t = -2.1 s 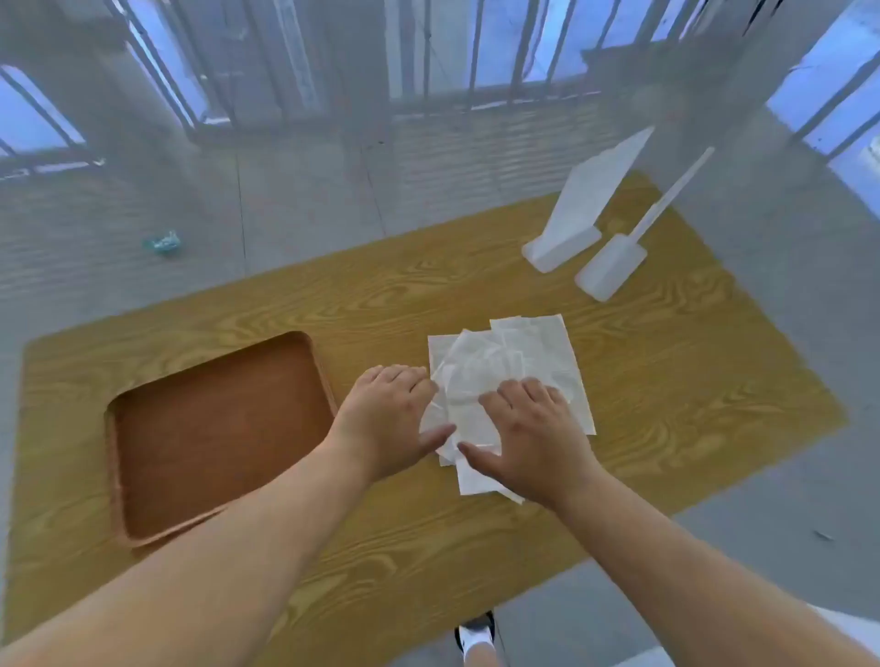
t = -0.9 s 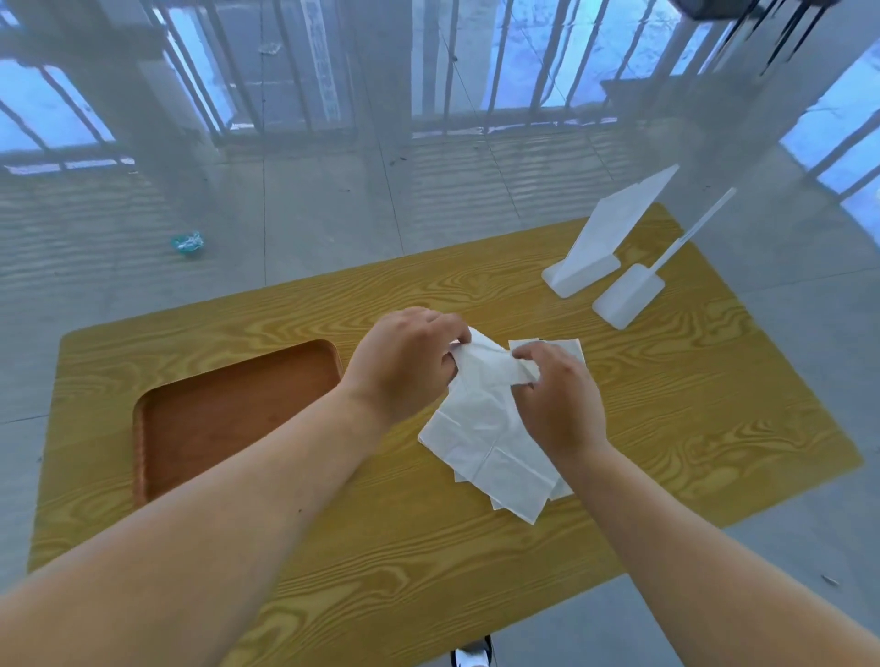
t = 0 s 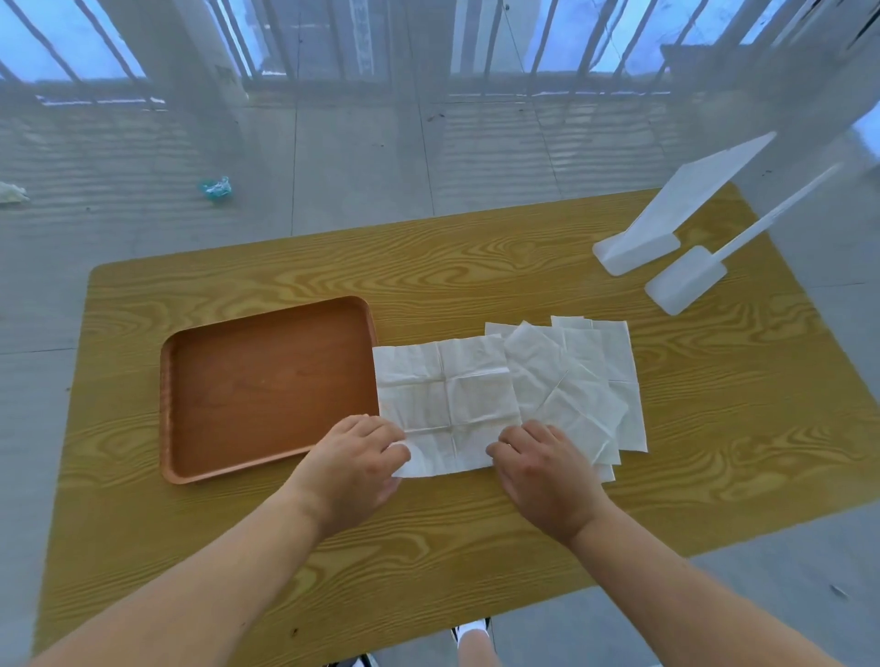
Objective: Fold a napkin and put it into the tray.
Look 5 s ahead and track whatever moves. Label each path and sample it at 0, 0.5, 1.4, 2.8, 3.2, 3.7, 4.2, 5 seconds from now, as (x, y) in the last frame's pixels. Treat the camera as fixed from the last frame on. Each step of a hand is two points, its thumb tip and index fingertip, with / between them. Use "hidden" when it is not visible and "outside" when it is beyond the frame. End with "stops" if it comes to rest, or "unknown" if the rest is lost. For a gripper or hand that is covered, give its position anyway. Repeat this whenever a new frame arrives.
white paper napkin: (447, 403) (448, 397) (473, 457) (473, 468) (474, 494) (460, 494) (459, 444) (452, 453)
left hand: (391, 489)/(395, 466) (434, 464)/(424, 466) (446, 433)/(441, 416) (454, 426)/(470, 352) (439, 506)/(437, 474) (441, 460)/(429, 431) (417, 475)/(407, 454) (432, 483)/(431, 452)
right hand: (506, 461)/(500, 461) (457, 494)/(468, 451) (518, 479)/(523, 465) (530, 463)/(532, 459) (504, 547)/(511, 520) (508, 474)/(516, 459) (495, 393)/(484, 372) (470, 494)/(470, 471)

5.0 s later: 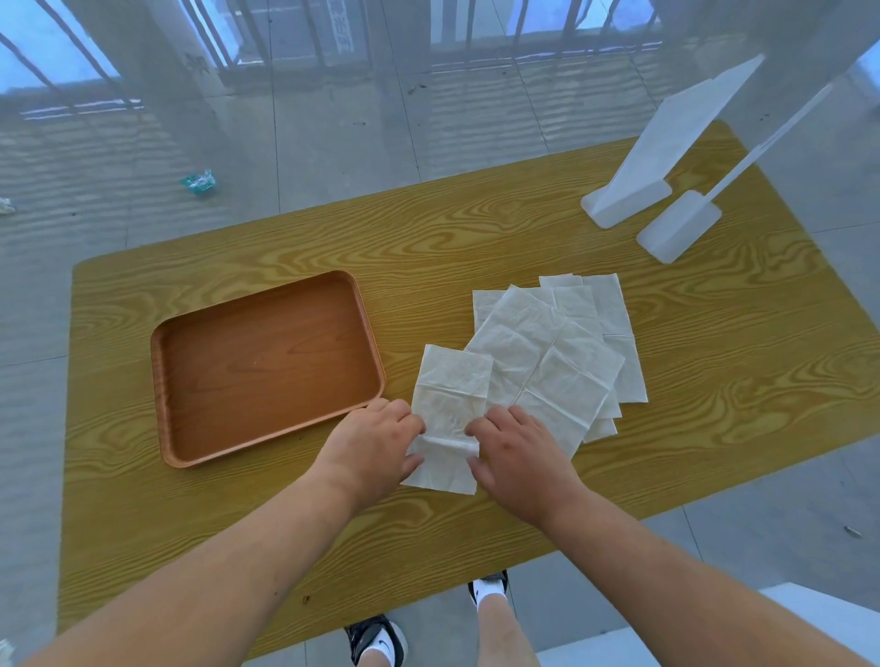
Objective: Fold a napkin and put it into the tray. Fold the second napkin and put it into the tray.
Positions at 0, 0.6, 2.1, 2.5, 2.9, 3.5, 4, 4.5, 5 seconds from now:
white paper napkin: (448, 417) (449, 400) (446, 385) (410, 363) (313, 365) (289, 366) (337, 360) (328, 348) (310, 356)
left hand: (430, 447)/(428, 417) (446, 424)/(437, 384) (428, 389)/(418, 373) (383, 357)/(380, 372) (265, 359)/(259, 387) (233, 358)/(222, 380) (289, 351)/(276, 371) (344, 351)/(325, 353) (493, 362)/(472, 332)
right hand: (469, 454)/(468, 433) (480, 402)/(480, 397) (467, 392)/(460, 381) (450, 347)/(449, 355) (333, 344)/(343, 359) (291, 339)/(302, 352) (348, 335)/(358, 347) (367, 346)/(382, 353) (589, 389)/(607, 387)

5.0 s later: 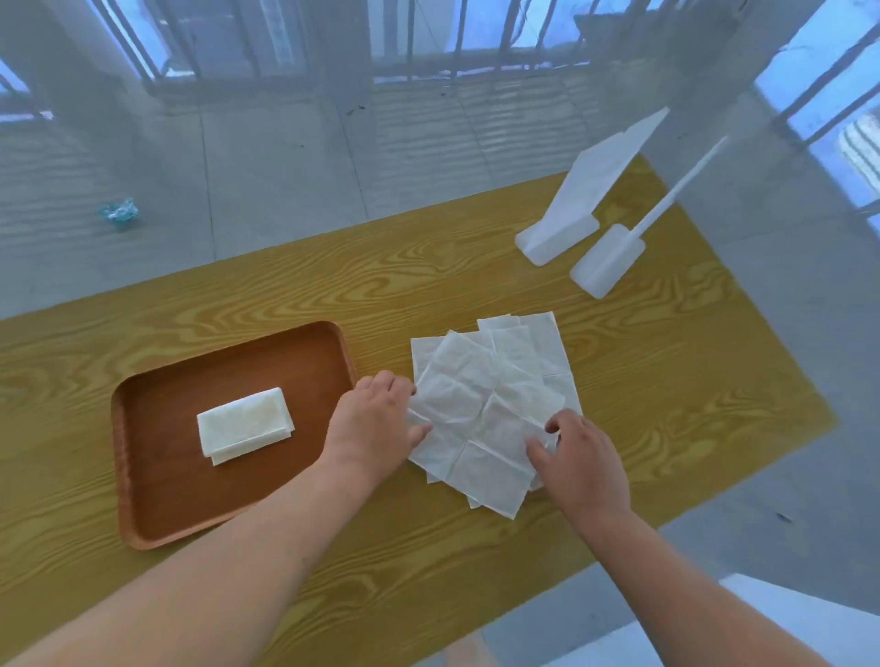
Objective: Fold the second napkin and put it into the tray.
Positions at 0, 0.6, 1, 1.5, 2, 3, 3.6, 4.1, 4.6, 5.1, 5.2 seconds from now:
white paper napkin: (485, 419) (486, 420) (495, 400) (512, 423) (488, 392) (411, 375) (422, 394) (443, 389) (443, 415) (440, 427) (441, 428)
left hand: (433, 418)/(411, 386) (436, 436)/(418, 441) (469, 386)/(441, 325) (496, 378)/(487, 349) (462, 374)/(463, 381) (349, 371)/(348, 380) (327, 396)/(359, 393) (382, 392)/(372, 352) (420, 458)/(428, 463) (429, 478)/(434, 478) (426, 462)/(425, 474)
right hand: (531, 437)/(549, 433) (552, 401)/(557, 402) (534, 364)/(528, 344) (558, 370)/(549, 350) (579, 391)/(579, 403) (471, 373)/(464, 369) (496, 395)/(466, 388) (504, 354)/(494, 326) (480, 434)/(483, 436) (460, 449)/(471, 428) (462, 448)/(472, 418)

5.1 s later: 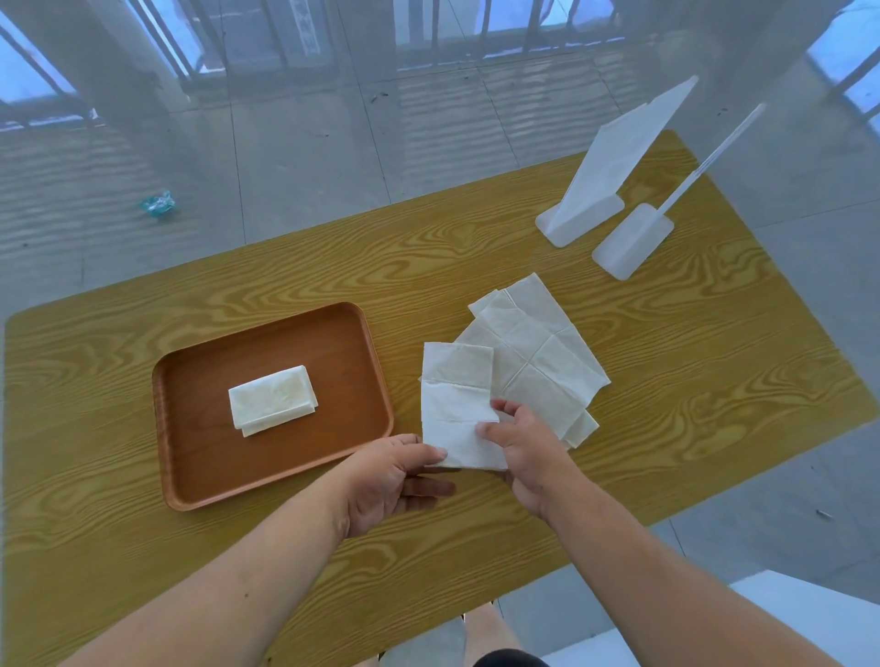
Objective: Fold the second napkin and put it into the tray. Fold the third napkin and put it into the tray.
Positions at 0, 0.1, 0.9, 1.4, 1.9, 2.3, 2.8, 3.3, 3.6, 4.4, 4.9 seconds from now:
white paper napkin: (458, 406) (458, 407) (469, 371) (455, 367) (440, 378) (431, 385) (329, 400) (258, 402) (259, 404) (264, 399) (264, 399)
left hand: (445, 453)/(451, 454) (443, 437)/(442, 450) (440, 361)/(437, 362) (433, 347)/(438, 354) (411, 370)/(423, 363) (410, 381)/(408, 356) (294, 405)/(301, 407) (226, 402)/(218, 423) (229, 405)/(211, 416) (462, 397)/(432, 360) (461, 392)/(441, 383)
right hand: (476, 427)/(488, 407) (479, 426)/(489, 397) (489, 358)/(484, 333) (466, 348)/(453, 340) (465, 371)/(447, 361) (459, 364)/(450, 348) (355, 395)/(346, 391) (287, 386)/(309, 394) (289, 388)/(308, 396) (562, 429)/(579, 416) (574, 377)/(603, 357)

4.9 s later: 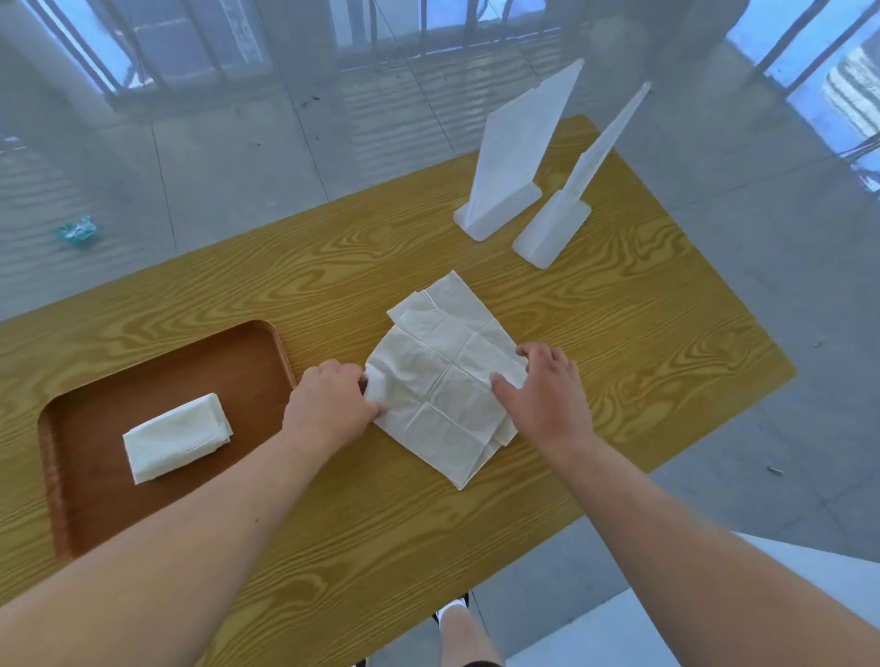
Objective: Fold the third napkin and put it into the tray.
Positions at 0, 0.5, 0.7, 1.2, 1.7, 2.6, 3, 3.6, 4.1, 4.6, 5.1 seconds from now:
white paper napkin: (443, 393) (413, 389) (384, 389) (301, 401) (339, 394) (376, 407) (374, 406) (360, 382) (364, 384) (367, 396) (351, 368)
left hand: (384, 401)/(361, 395) (363, 389)/(377, 371) (331, 383)/(354, 357) (255, 381)/(293, 357) (294, 392)/(314, 392) (310, 417)/(301, 397) (309, 411)/(308, 407) (274, 365)/(301, 368) (322, 396)/(327, 382) (343, 418)/(336, 405) (339, 399)/(322, 340)
right hand: (494, 373)/(525, 348) (429, 353)/(453, 323) (410, 357)/(428, 332) (343, 361)/(316, 414) (377, 368)/(368, 363) (423, 382)/(441, 353) (424, 386)/(420, 379) (436, 357)/(403, 360) (449, 329)/(451, 299) (385, 394)/(407, 373) (368, 376)/(378, 316)

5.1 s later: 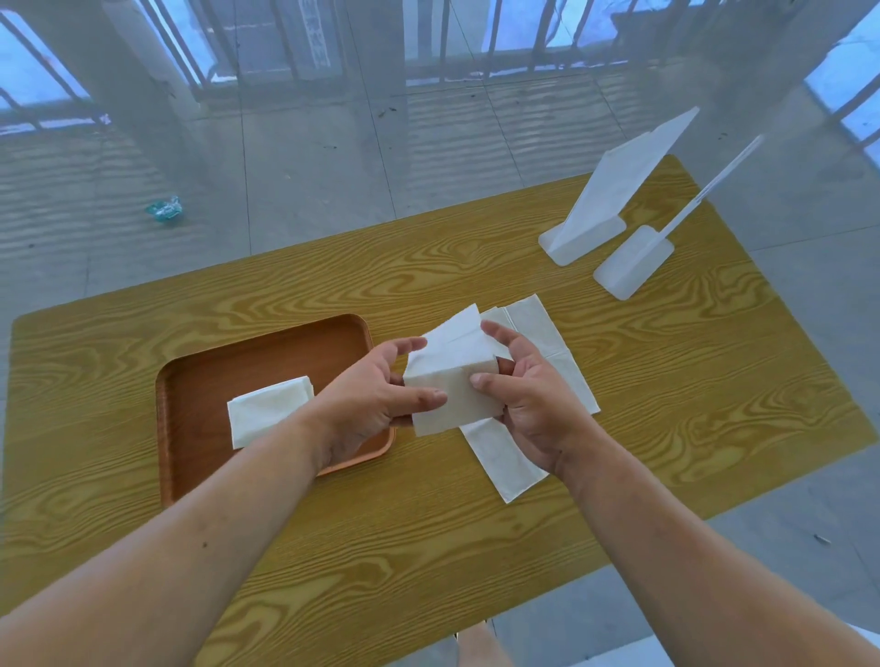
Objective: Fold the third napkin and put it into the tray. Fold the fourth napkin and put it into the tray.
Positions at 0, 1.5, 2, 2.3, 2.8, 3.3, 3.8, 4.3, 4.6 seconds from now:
white paper napkin: (455, 373) (444, 398) (434, 409) (406, 416) (284, 416) (271, 416) stops
white paper napkin: (503, 458) (503, 458) (503, 458) (503, 458) (503, 458) (503, 458) (503, 458) (518, 411) (505, 401)
white paper napkin: (546, 351) (546, 351) (546, 351) (546, 351) (546, 351) (546, 351) (546, 351) (567, 360) (610, 355)
left hand: (446, 399)/(429, 343) (413, 394)/(425, 388) (410, 405)/(408, 378) (386, 406)/(380, 397) (255, 412)/(248, 437) (241, 417)/(224, 436) (395, 434)/(393, 387) (481, 476)/(482, 414) (479, 473)/(456, 425)
right hand: (470, 382)/(480, 327) (463, 389)/(446, 373) (472, 380)/(439, 376) (425, 413)/(420, 406) (310, 412)/(307, 414) (298, 401)/(314, 413) (457, 404)/(468, 386) (548, 417)/(562, 380) (573, 408)/(595, 374)

